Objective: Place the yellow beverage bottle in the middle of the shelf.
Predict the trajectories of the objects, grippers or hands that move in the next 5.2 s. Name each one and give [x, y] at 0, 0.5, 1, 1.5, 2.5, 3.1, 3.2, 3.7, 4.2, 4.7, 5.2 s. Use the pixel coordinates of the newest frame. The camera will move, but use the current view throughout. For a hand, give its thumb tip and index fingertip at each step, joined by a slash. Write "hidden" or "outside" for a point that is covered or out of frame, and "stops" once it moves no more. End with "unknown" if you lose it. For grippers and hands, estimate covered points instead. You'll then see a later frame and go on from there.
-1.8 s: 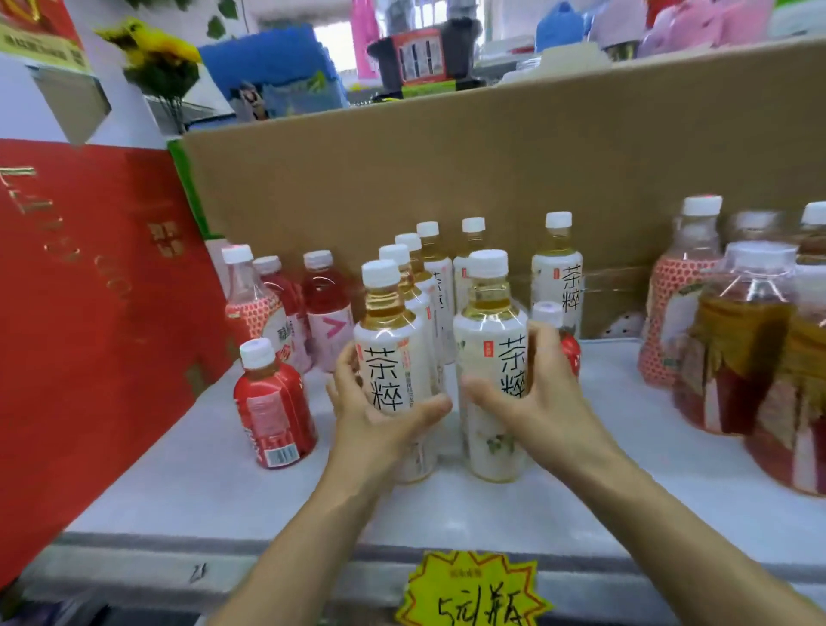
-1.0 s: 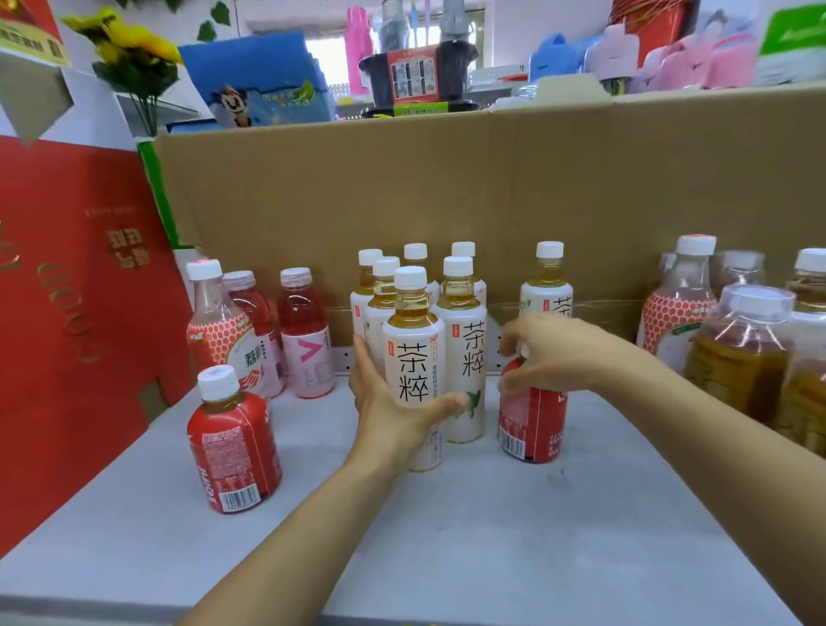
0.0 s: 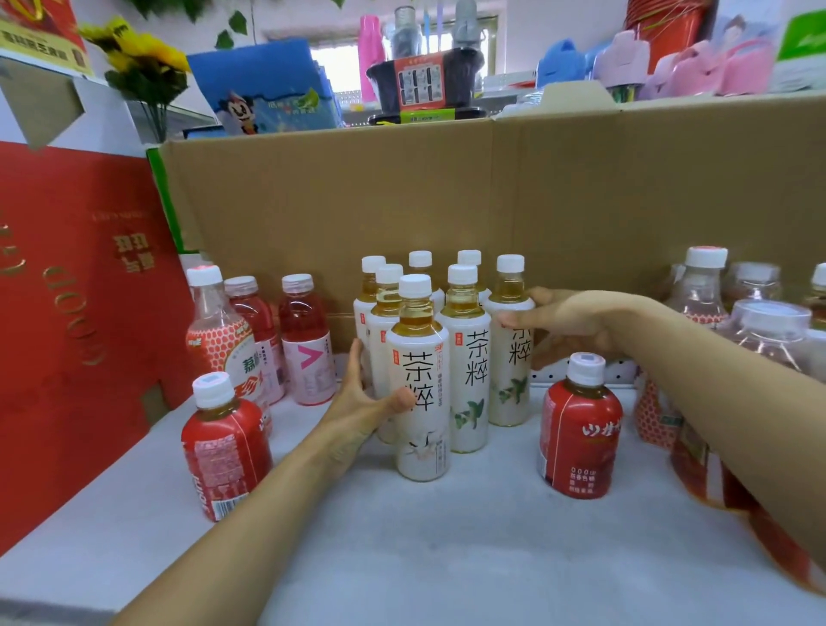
small red juice bottle: [227, 448] [227, 448] [227, 448] [235, 445] outside hidden hidden outside outside outside outside
small red juice bottle: [581, 427] [581, 427] [543, 449] [480, 477] outside hidden hidden outside outside outside outside
left hand: [429, 403]/[380, 329] [442, 401]/[374, 340] [372, 457]/[370, 415] [281, 461]/[219, 401] unknown
right hand: [489, 321]/[507, 313] [513, 328]/[529, 320] [491, 432]/[524, 386] [427, 532]/[469, 441] unknown

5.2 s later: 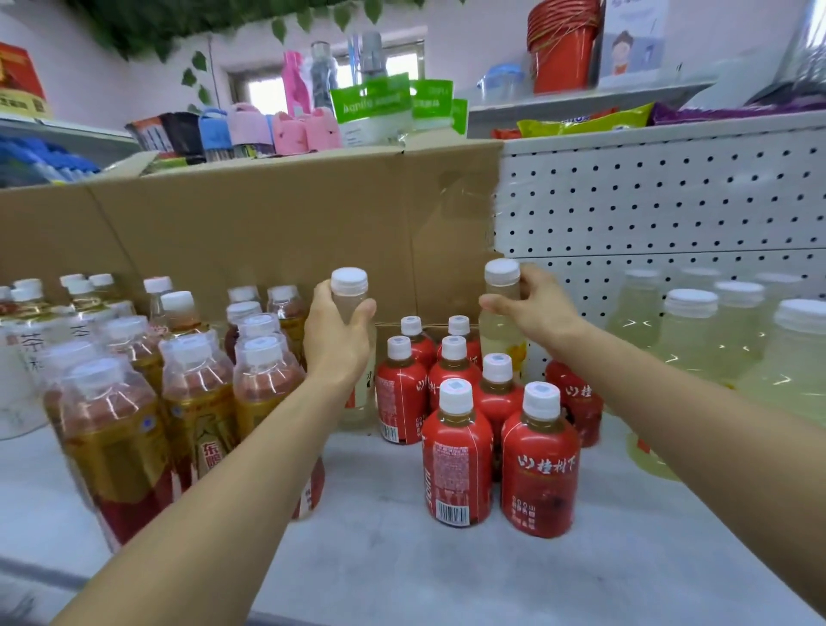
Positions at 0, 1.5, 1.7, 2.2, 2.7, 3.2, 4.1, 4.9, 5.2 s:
small red juice bottle: [457, 456] [457, 456] [457, 456] [418, 433] [407, 423] [413, 421] [408, 426] stops
small red juice bottle: [539, 462] [539, 462] [539, 462] [489, 459] [486, 459] [485, 453] [484, 439] stops
small red juice bottle: [576, 398] [576, 398] [576, 398] [576, 398] [510, 365] [504, 356] stops
pale yellow C100 bottle: [352, 348] [760, 456] [761, 454] [761, 454] [761, 454] [761, 454] hidden hidden hidden
pale yellow C100 bottle: [502, 323] outside outside outside outside outside hidden hidden hidden
amber energy drink bottle: [119, 458] [119, 458] [119, 458] [119, 458] [119, 458] [119, 458] [119, 458] [115, 453] [94, 459]
amber energy drink bottle: [274, 419] [274, 419] [274, 419] [274, 419] [274, 419] [274, 419] [274, 419] [217, 438] [177, 446]
left hand: [368, 298]/[348, 282] outside/[780, 341] [761, 458]/[686, 358] [443, 450]/[366, 369] [448, 450]/[381, 373] [441, 459]/[387, 371] [254, 485]/[197, 410] [77, 496]/[9, 375] [39, 511]/[1, 375]
right hand: [481, 299]/[493, 278] outside outside [500, 405]/[502, 400] [554, 331]/[535, 348] [452, 486]/[505, 361] [285, 482]/[349, 379] [149, 461]/[221, 399] [82, 470]/[209, 396]

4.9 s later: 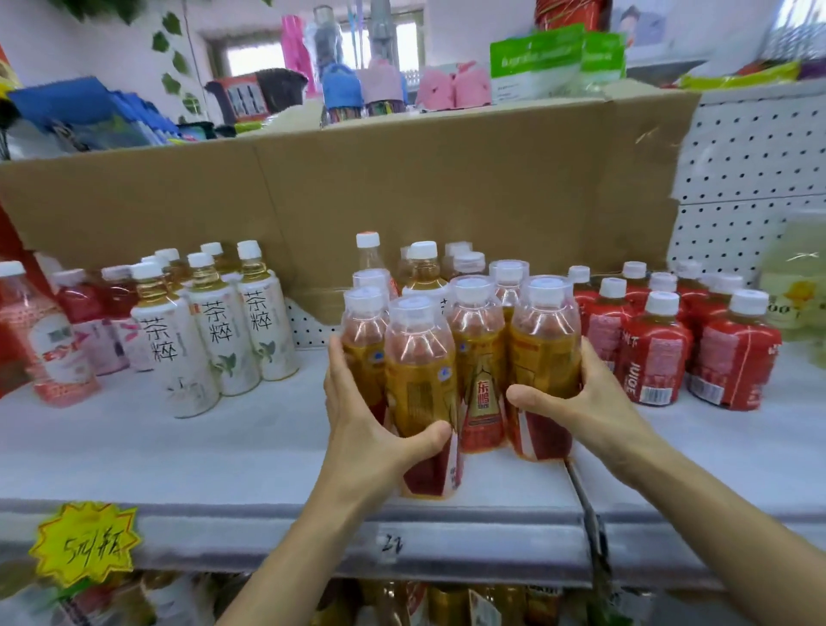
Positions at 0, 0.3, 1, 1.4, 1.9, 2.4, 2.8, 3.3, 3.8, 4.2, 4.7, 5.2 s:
amber energy drink bottle: [543, 369] [510, 380] stops
amber energy drink bottle: [478, 365] [478, 365] [478, 365] [478, 365] [478, 365] [478, 365] [478, 365] [478, 365] [478, 365] [478, 365] [478, 365] [449, 301]
amber energy drink bottle: [374, 303] [374, 303] [374, 303] [374, 303] [374, 303] [374, 303] [374, 303] [379, 297] [402, 285] [385, 282] [392, 279] [392, 279]
amber energy drink bottle: [508, 297] [508, 297] [508, 297] [508, 297] [508, 297] [508, 297] [508, 297] [508, 297] [508, 297] [508, 297] [508, 297] [491, 301]
pink lychee soda bottle: [370, 271] [370, 271] [370, 271] [354, 303] [269, 330] [222, 342] [236, 348] stops
white-label tea bottle with flower print: [425, 280] [425, 280] [425, 280] [423, 291] [404, 281] [305, 335] [304, 343] stops
red vitamin water bottle with pink label: [469, 274] [469, 274] [469, 274] [469, 274] [469, 274] [469, 274] [469, 274] [469, 274] [472, 283] [556, 298] [577, 334] [577, 334]
left hand: [458, 428]/[338, 322] [458, 439]/[338, 321] [362, 221]/[357, 221] [367, 237]/[368, 238] [273, 248]/[281, 249] [222, 248]/[233, 254] [234, 245]/[225, 215] [390, 279]/[411, 266] [419, 250]/[433, 236] [391, 253]/[417, 261] [462, 292]/[471, 289] [460, 268]/[466, 261]
right hand: [509, 391]/[536, 334] [476, 400]/[511, 335] [417, 227]/[401, 223] [405, 262]/[404, 262] [385, 255]/[387, 251] [286, 270]/[287, 266] [304, 211]/[299, 203] [459, 232]/[446, 233] [446, 267]/[438, 270] [529, 264]/[535, 273] [488, 249]/[479, 252] [485, 268]/[479, 260]

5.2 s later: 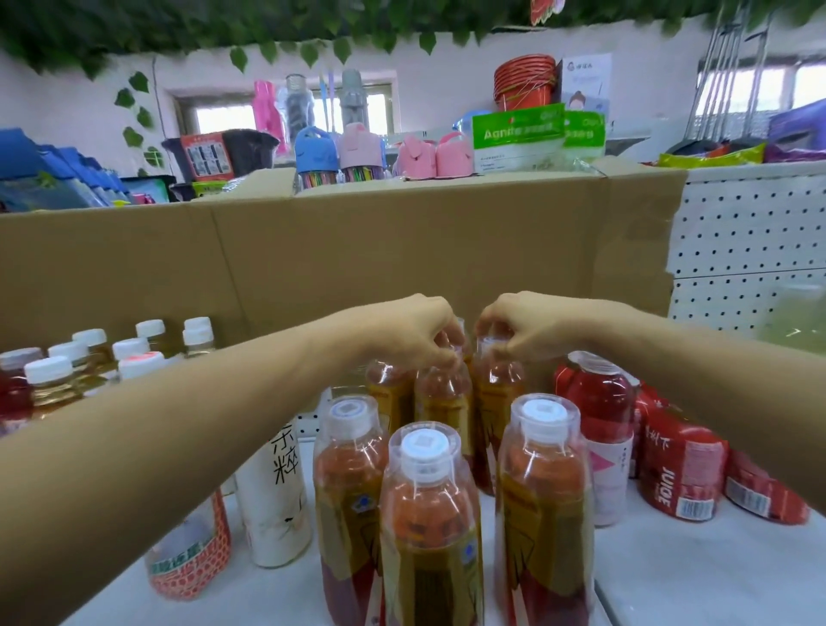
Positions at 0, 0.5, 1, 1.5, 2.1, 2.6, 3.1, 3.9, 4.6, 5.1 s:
amber energy drink bottle: [431, 542] [431, 542] [435, 520] [439, 455] [462, 442] stops
amber energy drink bottle: [351, 510] [351, 510] [365, 473] [371, 441] stops
amber energy drink bottle: [545, 514] [545, 514] [519, 492] [506, 453] stops
amber energy drink bottle: [444, 394] [437, 412] [437, 412] [437, 412] hidden hidden hidden hidden hidden hidden
amber energy drink bottle: [498, 400] [482, 418] [482, 418] [482, 418] hidden hidden hidden hidden hidden hidden
pink lychee soda bottle: [178, 497] [178, 497] [178, 497] [178, 497] [178, 497] [181, 469] [21, 545] outside outside outside
white-label tea bottle with flower print: [270, 475] [270, 475] [270, 475] [270, 475] [270, 475] [267, 455] [164, 498] [131, 460] stops
left hand: [459, 360]/[463, 348] [420, 339]/[381, 275] outside/[303, 454] [446, 527]/[332, 427] [224, 538]/[145, 458] [218, 509]/[183, 446] [81, 589]/[23, 527] outside outside outside
right hand: [487, 356]/[478, 344] [517, 305]/[481, 311] [480, 564]/[514, 474] [470, 503]/[517, 421] [238, 530]/[279, 420] [224, 506]/[276, 428] [107, 567]/[175, 476] outside/[8, 461] outside outside

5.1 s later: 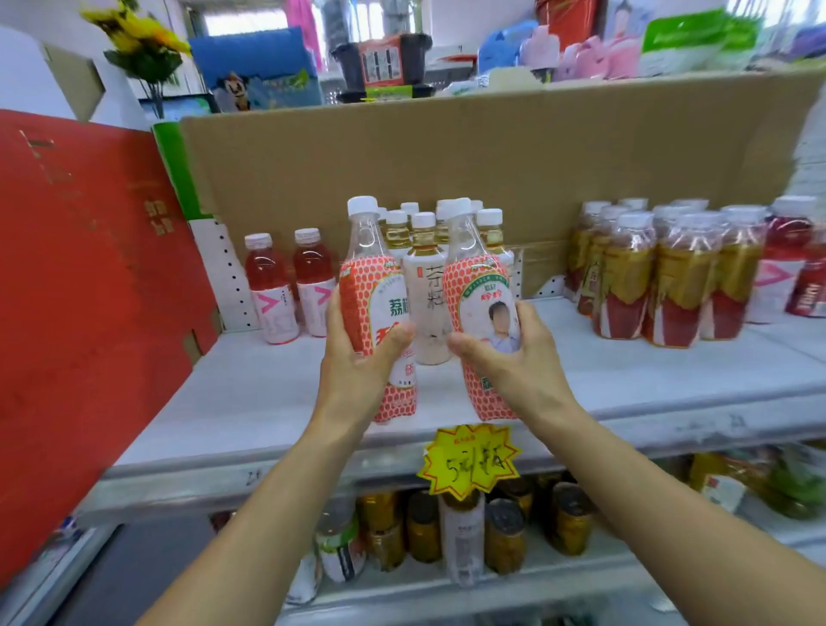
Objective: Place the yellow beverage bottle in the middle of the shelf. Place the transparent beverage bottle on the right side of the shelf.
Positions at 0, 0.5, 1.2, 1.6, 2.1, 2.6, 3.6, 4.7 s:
pink lychee soda bottle: [483, 311] outside outside outside outside outside outside outside
pink lychee soda bottle: [379, 311] [795, 453] outside outside outside outside outside outside
left hand: [410, 318]/[351, 277] outside/[740, 386] outside outside outside outside outside outside
right hand: [449, 336]/[480, 310] outside outside outside outside outside outside outside

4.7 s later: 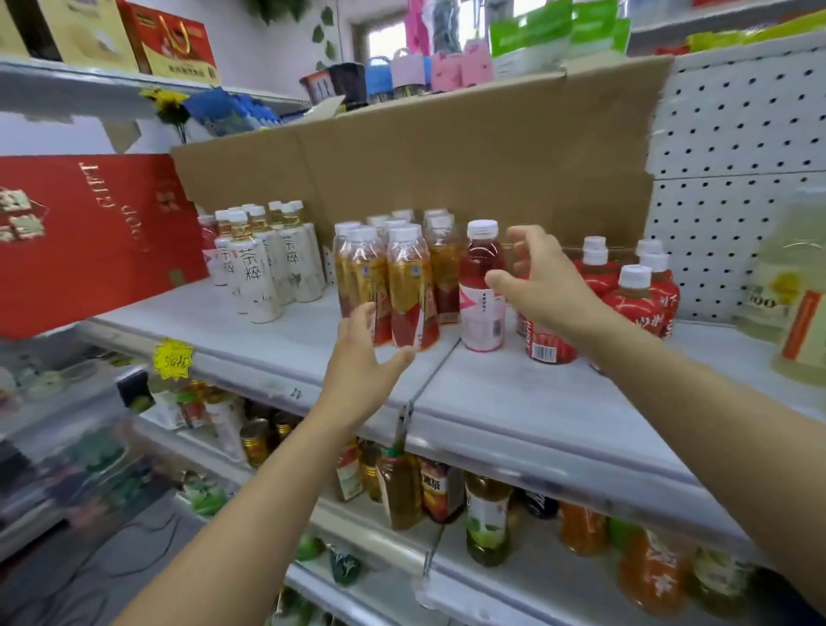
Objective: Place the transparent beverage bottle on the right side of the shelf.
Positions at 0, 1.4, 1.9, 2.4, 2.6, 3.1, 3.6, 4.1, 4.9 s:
red vitamin water bottle with pink label: [483, 287] [524, 325] outside outside outside outside hidden hidden hidden
left hand: [414, 345]/[378, 300] [551, 410]/[528, 298] outside outside outside [681, 614]/[651, 520] outside [78, 533]/[91, 517] [165, 283]/[173, 279]
right hand: [490, 271]/[502, 233] [519, 254]/[557, 241] outside outside outside outside outside [131, 544]/[145, 521] [165, 275]/[152, 266]

